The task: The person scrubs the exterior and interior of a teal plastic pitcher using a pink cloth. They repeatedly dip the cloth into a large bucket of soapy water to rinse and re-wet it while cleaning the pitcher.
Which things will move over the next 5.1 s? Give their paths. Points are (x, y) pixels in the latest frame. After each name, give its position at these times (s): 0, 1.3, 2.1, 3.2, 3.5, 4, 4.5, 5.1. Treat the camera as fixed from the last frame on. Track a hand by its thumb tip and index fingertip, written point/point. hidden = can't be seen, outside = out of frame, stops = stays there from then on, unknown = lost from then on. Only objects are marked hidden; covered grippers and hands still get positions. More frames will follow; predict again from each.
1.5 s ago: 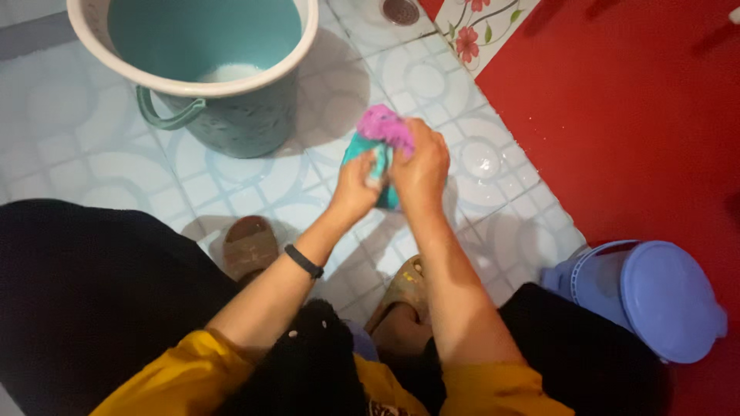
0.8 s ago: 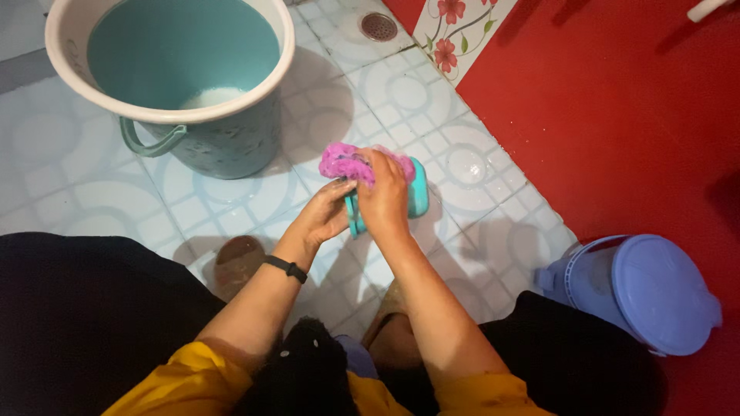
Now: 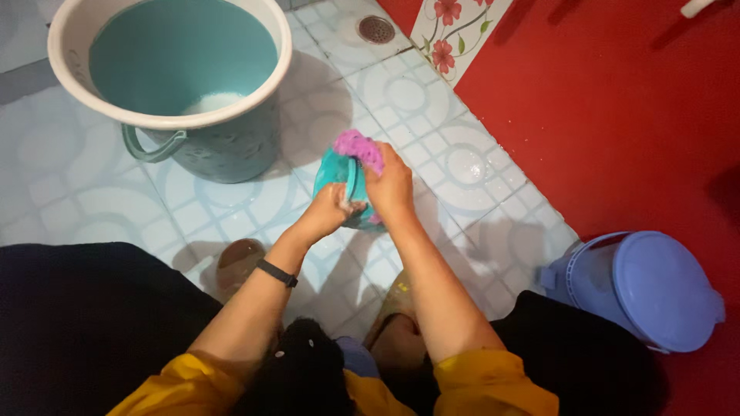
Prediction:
teal plastic pitcher: (347, 187) (357, 205) (310, 183) (334, 189) (353, 201) (357, 186) (362, 189) (322, 173)
pink cloth: (361, 153) (374, 163) (346, 176) (361, 162) (378, 160) (401, 172) (387, 143) (349, 158)
left hand: (360, 207)/(358, 204) (370, 224)/(364, 220) (337, 194)/(328, 195) (351, 205)/(346, 206) (362, 221)/(354, 223) (372, 212)/(353, 215) (377, 219)/(358, 220) (357, 193)/(344, 198)
right hand: (366, 168)/(369, 146) (375, 169)/(382, 153) (349, 192)/(362, 170) (362, 175)/(373, 157) (376, 168)/(384, 162) (395, 177)/(405, 162) (388, 158)/(392, 143) (357, 180)/(366, 155)

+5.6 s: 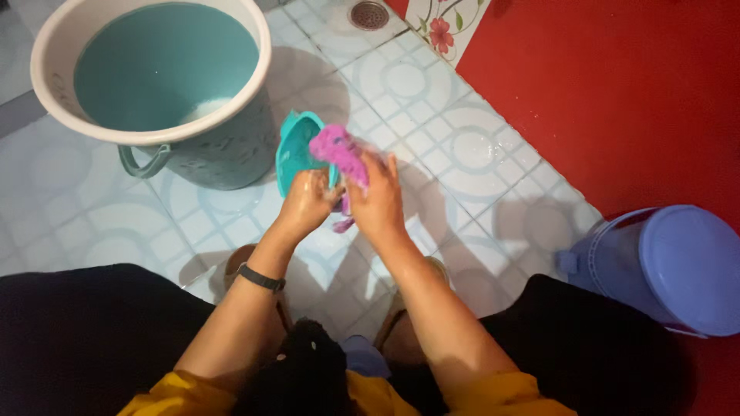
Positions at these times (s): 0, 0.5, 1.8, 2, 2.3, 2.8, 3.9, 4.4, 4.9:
teal plastic pitcher: (306, 158) (383, 153) (360, 170) (348, 164) (348, 168) (344, 175) (342, 176) (342, 169) (332, 174)
pink cloth: (341, 156) (439, 168) (370, 147) (357, 166) (369, 150) (365, 157) (348, 171) (374, 148) (364, 154)
left hand: (349, 181)/(334, 190) (361, 203)/(353, 201) (366, 203)/(361, 204) (357, 198)/(355, 188) (357, 199)/(342, 201) (353, 199)/(334, 202) (349, 198)/(344, 190) (363, 187)/(352, 188) (363, 193)/(347, 195)
right hand: (351, 175)/(359, 149) (440, 165)/(422, 161) (380, 157)/(379, 132) (365, 177)/(354, 154) (386, 162)/(379, 138) (382, 169)/(372, 144) (368, 183)/(348, 162) (385, 166)/(387, 136) (382, 169)/(374, 146)

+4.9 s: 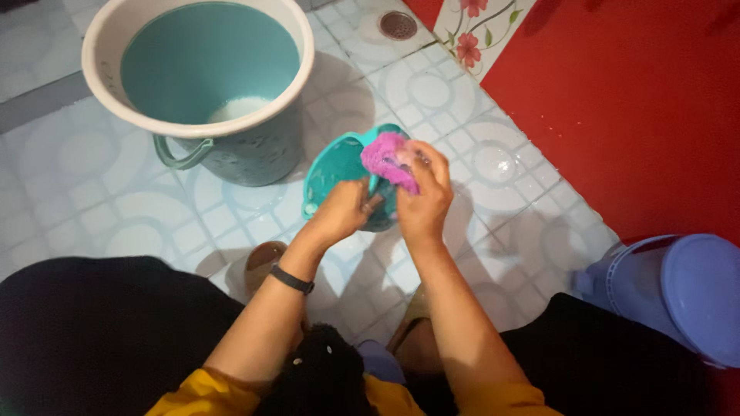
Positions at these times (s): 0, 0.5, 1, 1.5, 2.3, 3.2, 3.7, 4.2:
teal plastic pitcher: (353, 178) (352, 175) (373, 187) (372, 191) (361, 182) (370, 182) (367, 175) (385, 173)
pink cloth: (390, 161) (387, 171) (382, 186) (378, 182) (408, 177) (420, 168) (416, 158) (437, 192)
left hand: (381, 198)/(366, 199) (369, 202)/(364, 194) (384, 211)/(383, 203) (387, 207)/(388, 190) (369, 186)/(357, 185) (370, 173)/(359, 171) (368, 171)/(355, 172) (379, 160)/(368, 154)
right hand: (405, 177)/(401, 154) (406, 189)/(393, 165) (399, 189)/(387, 171) (386, 183)/(384, 165) (410, 185)/(410, 169) (418, 180)/(429, 161) (402, 172)/(414, 145) (443, 178)/(439, 168)

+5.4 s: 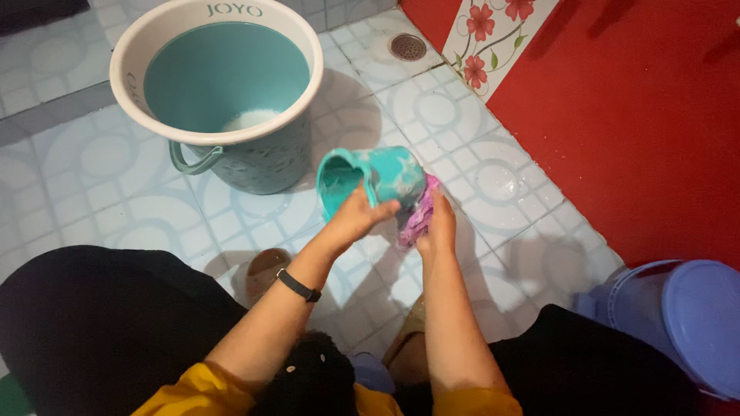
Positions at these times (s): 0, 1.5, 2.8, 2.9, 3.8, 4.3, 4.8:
teal plastic pitcher: (372, 181) (362, 177) (400, 180) (393, 178) (361, 174) (375, 178) (368, 192)
pink cloth: (420, 211) (414, 164) (467, 173) (464, 181) (413, 172) (424, 176) (427, 177)
left hand: (395, 205)/(382, 177) (377, 207)/(382, 173) (371, 195)/(375, 189) (352, 169)/(363, 165) (318, 147)/(333, 169) (337, 153)/(340, 173) (309, 160)/(336, 164)
right hand: (435, 191)/(426, 184) (405, 180)/(409, 165) (486, 164)/(473, 151) (484, 165)/(471, 151) (421, 173)/(424, 143) (436, 177)/(432, 165) (433, 161)/(436, 137)

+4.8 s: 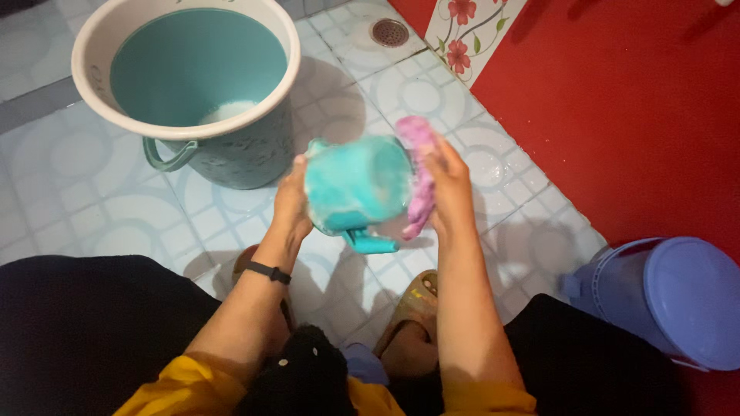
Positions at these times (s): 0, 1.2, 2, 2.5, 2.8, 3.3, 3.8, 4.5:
teal plastic pitcher: (358, 187) (333, 242) (309, 266) (311, 266) (312, 263) (309, 263) (312, 264) (316, 257)
pink cloth: (419, 171) (348, 235) (303, 242) (291, 237) (295, 233) (301, 245) (301, 238) (320, 224)
left hand: (298, 156)/(325, 159) (298, 217)/(297, 232) (276, 238)/(272, 261) (279, 255)/(271, 247) (272, 264)/(273, 242) (277, 262)/(266, 250) (276, 255)/(271, 243) (278, 245)/(268, 256)
right hand: (423, 155)/(427, 130) (351, 249)/(351, 227) (305, 249)/(301, 237) (299, 245)/(291, 233) (303, 239)/(300, 234) (311, 255)/(309, 252) (315, 244)/(312, 239) (329, 224)/(328, 220)

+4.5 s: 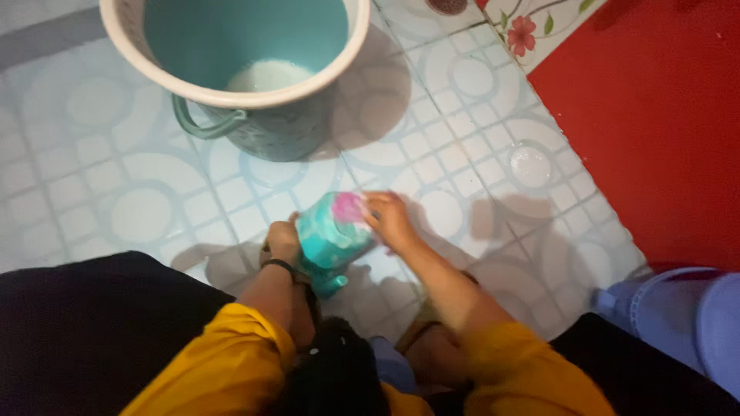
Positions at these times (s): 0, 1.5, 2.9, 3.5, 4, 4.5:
teal plastic pitcher: (334, 235) (407, 123) (425, 64) (459, 60) (434, 92) (421, 130)
pink cloth: (351, 208) (460, 100) (505, 27) (544, 68) (571, 34) (498, 49)
left hand: (297, 218)/(284, 228) (448, 134)/(464, 107) (426, 98)/(450, 37) (456, 99)/(467, 86) (462, 45)/(431, 41) (470, 24)/(440, 53)
right hand: (360, 209)/(360, 205) (472, 117)/(475, 93) (505, 35)/(512, 21) (572, 49)/(561, 40) (593, 29)/(611, 5) (493, 42)/(510, 9)

